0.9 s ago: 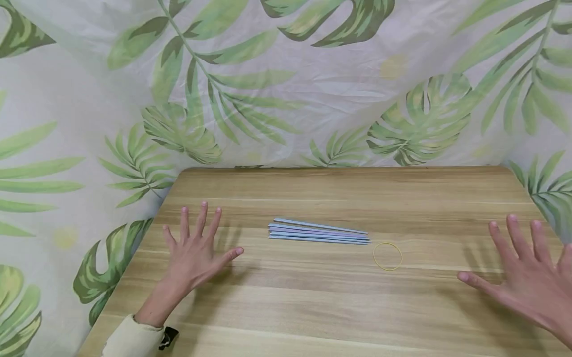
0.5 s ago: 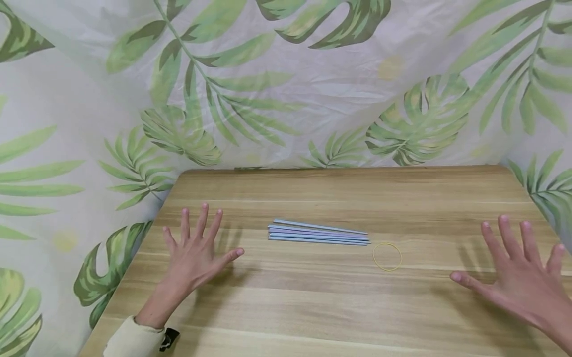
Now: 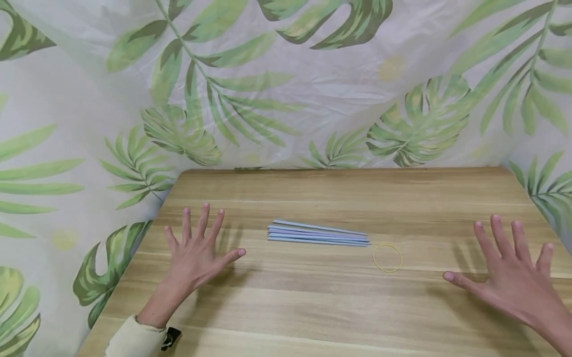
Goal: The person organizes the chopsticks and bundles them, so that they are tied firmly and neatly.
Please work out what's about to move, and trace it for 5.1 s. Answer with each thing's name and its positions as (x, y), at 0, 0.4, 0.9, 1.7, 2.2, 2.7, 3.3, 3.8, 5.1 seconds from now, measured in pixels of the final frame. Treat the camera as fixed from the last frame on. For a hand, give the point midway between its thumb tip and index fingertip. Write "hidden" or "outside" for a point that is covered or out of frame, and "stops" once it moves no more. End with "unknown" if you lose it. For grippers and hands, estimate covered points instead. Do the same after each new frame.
left hand: (223, 228) (226, 229) (233, 226) (260, 220) (273, 220) (280, 220) (283, 220) (284, 222) (285, 232)
right hand: (449, 245) (448, 245) (431, 241) (392, 231) (369, 230) (352, 231) (339, 225) (336, 228) (335, 236)

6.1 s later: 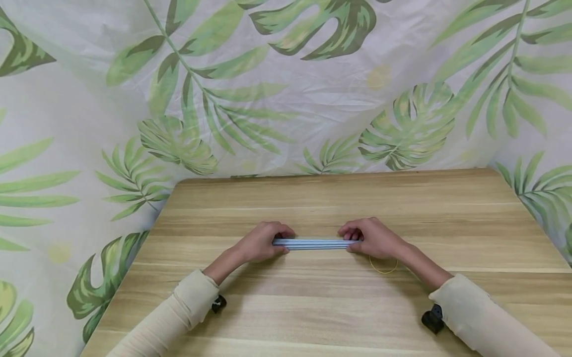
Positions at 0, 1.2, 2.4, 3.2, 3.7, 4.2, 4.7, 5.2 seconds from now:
bundle of pale blue chopsticks: (316, 244) (318, 244) (321, 243) (330, 232) (335, 230) (343, 231) (346, 228) (349, 229)
left hand: (282, 242) (283, 242) (282, 243) (289, 233) (296, 232) (306, 232) (314, 233) (313, 234)
right hand: (332, 241) (332, 242) (336, 243) (347, 232) (349, 233) stops

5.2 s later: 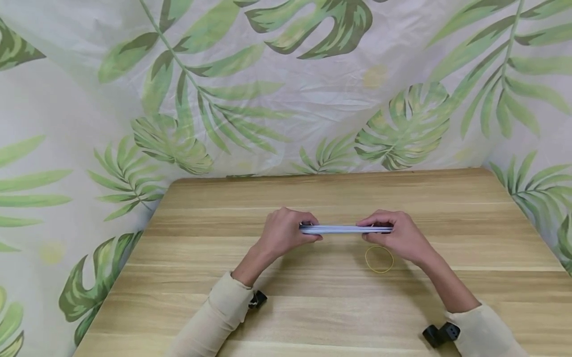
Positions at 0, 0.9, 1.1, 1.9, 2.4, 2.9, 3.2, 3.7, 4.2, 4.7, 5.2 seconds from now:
right hand: (348, 231) (355, 230) (358, 228) (360, 214) (353, 216) (352, 217) (356, 212) (348, 216) (351, 215) (352, 215) (358, 209)

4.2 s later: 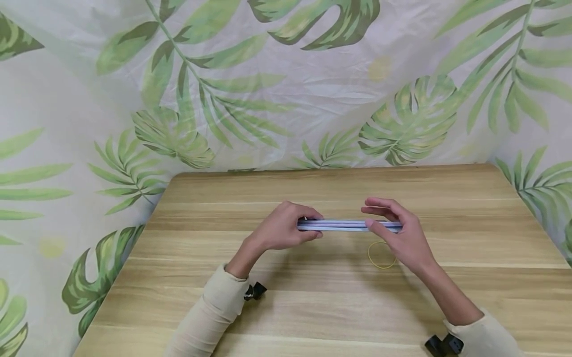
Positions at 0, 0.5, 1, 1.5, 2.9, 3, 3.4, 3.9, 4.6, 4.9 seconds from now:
bundle of pale blue chopsticks: (349, 226) (349, 228) (348, 216) (350, 227) (342, 220) (343, 222) (344, 222) (350, 235) (340, 212) (339, 213)
left hand: (312, 231) (309, 232) (309, 225) (312, 232) (306, 221) (305, 222) (309, 228) (316, 238) (304, 221) (303, 221)
right hand: (354, 211) (356, 211) (362, 205) (361, 206) (359, 209) (360, 208) (363, 205) (366, 205) (370, 198) (368, 198)

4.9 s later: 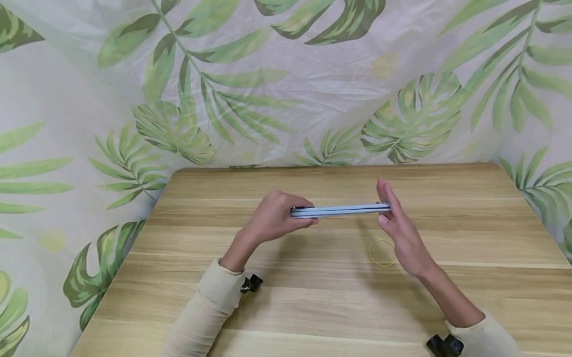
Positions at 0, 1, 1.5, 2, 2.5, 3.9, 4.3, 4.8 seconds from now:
right hand: (371, 196) (369, 202) (373, 203) (371, 206) (372, 210) (371, 237) (371, 239) (378, 231)

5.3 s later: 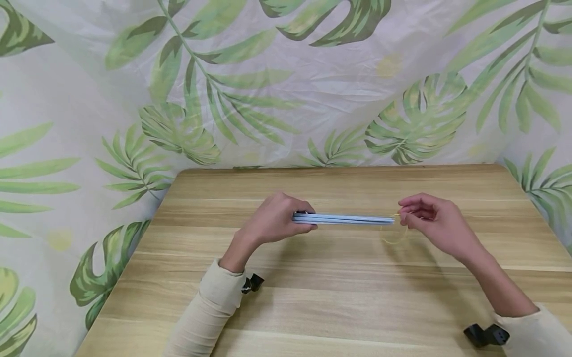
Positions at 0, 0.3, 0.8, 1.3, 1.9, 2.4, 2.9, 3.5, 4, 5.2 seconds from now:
bundle of pale blue chopsticks: (343, 219) (344, 220) (341, 213) (340, 208) (337, 205) (336, 202) (336, 201) (339, 201) (341, 197) (338, 209)
yellow rubber band: (393, 228) (394, 214) (380, 218) (373, 216) (374, 221) (374, 222) (366, 220) (369, 225) (375, 222) (387, 223)
left hand: (304, 224) (305, 224) (304, 219) (302, 215) (300, 214) (299, 211) (300, 210) (303, 213) (303, 208) (299, 217)
right hand: (388, 211) (383, 203) (373, 208) (367, 221) (362, 224) (362, 225) (354, 238) (351, 227) (358, 221) (368, 213)

